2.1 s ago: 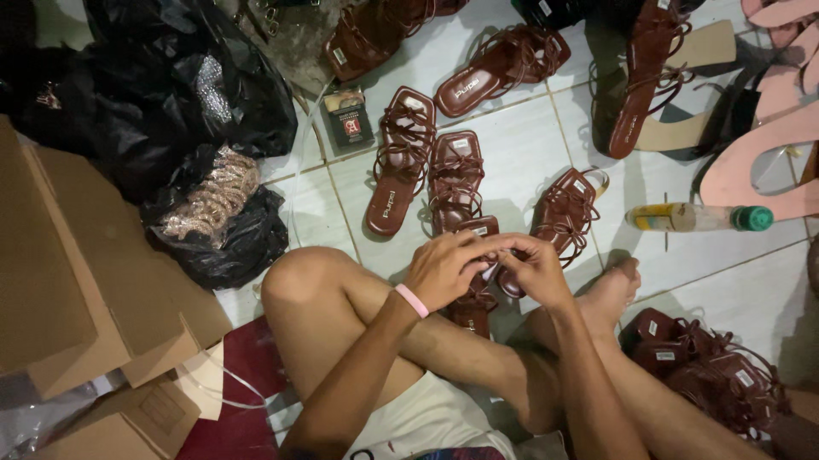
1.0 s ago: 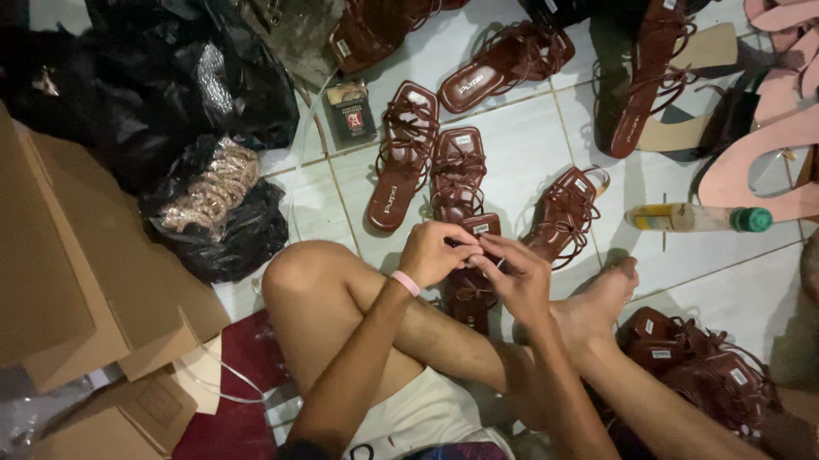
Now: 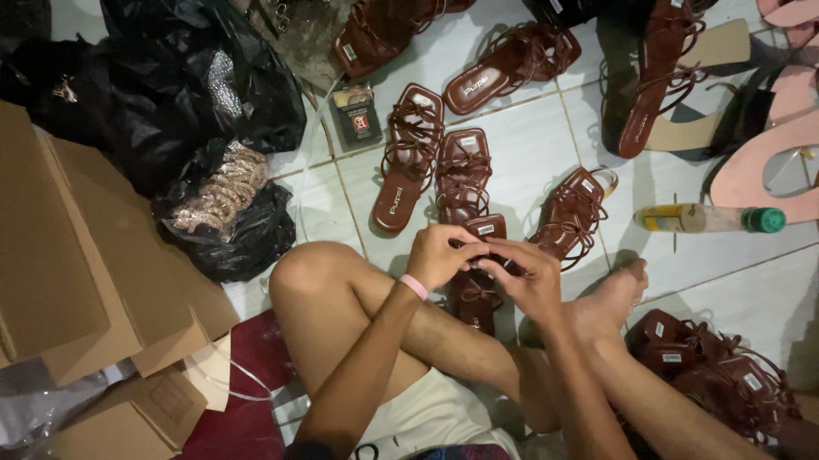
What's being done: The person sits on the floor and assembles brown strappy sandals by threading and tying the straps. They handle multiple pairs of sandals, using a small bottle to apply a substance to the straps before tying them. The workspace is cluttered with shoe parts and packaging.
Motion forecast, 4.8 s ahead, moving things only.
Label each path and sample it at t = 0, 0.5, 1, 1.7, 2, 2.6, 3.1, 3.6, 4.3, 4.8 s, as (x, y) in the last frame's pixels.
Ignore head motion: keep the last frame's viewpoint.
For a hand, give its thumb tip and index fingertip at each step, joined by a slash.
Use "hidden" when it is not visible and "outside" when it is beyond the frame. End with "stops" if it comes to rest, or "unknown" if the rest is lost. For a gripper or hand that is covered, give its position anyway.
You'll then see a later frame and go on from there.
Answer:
left hand: (485, 246)/(479, 245) (480, 246)/(475, 249) (492, 263)/(494, 241) (488, 265)/(488, 244) (486, 274)/(487, 241) (483, 248)/(477, 248) (490, 271)/(493, 225) (494, 262)/(496, 250) (481, 269)/(489, 241) (481, 274)/(494, 235)
right hand: (484, 262)/(489, 244) (488, 265)/(497, 252) (505, 268)/(502, 254) (508, 279)/(505, 265) (508, 277)/(511, 261) (489, 264)/(494, 253) (500, 270)/(508, 258) (511, 270)/(508, 257) (528, 284)/(520, 269) (529, 270)/(506, 249)

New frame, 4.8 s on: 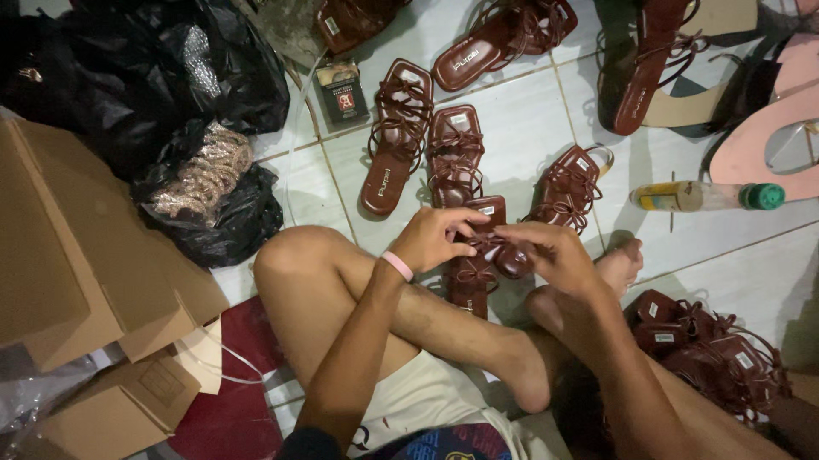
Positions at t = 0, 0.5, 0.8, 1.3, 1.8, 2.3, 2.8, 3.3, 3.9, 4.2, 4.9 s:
left hand: (473, 256)/(485, 216) (487, 246)/(488, 228) (489, 241)/(483, 225) (490, 245)/(480, 232) (493, 246)/(478, 236) (481, 251)/(489, 217) (479, 250)/(500, 205) (482, 237)/(480, 224) (481, 229)/(471, 232) (482, 253)/(481, 210) (488, 242)/(492, 233)
right hand: (521, 251)/(498, 230) (502, 233)/(497, 224) (505, 234)/(496, 226) (501, 232)/(496, 231) (500, 232)/(493, 231) (509, 233)/(502, 221) (509, 242)/(508, 235) (493, 253)/(507, 233) (486, 245)/(492, 234) (498, 244)/(502, 231) (502, 259)/(506, 244)

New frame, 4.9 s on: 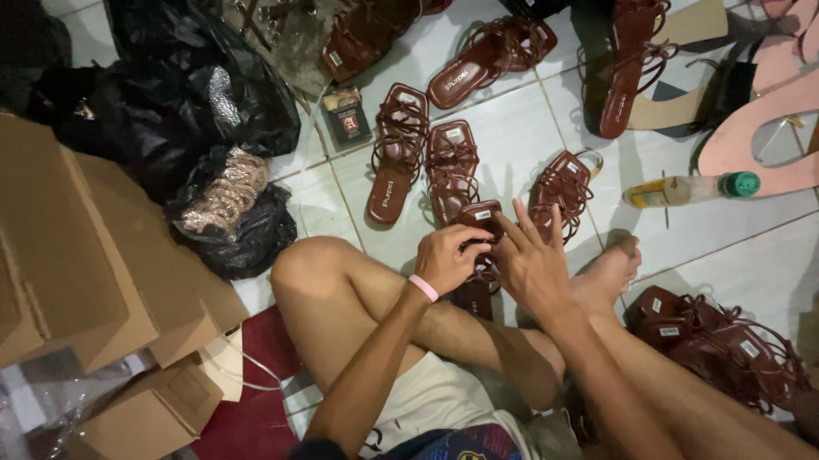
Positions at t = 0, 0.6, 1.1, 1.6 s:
brown strappy sandal: (476, 257) (478, 254) (476, 255) (499, 263)
left hand: (484, 243)/(488, 235) (479, 251)/(485, 224) (487, 242)/(483, 233) (464, 202)/(464, 192)
right hand: (500, 260)/(503, 246) (508, 244)/(496, 232) (500, 231)/(493, 223) outside

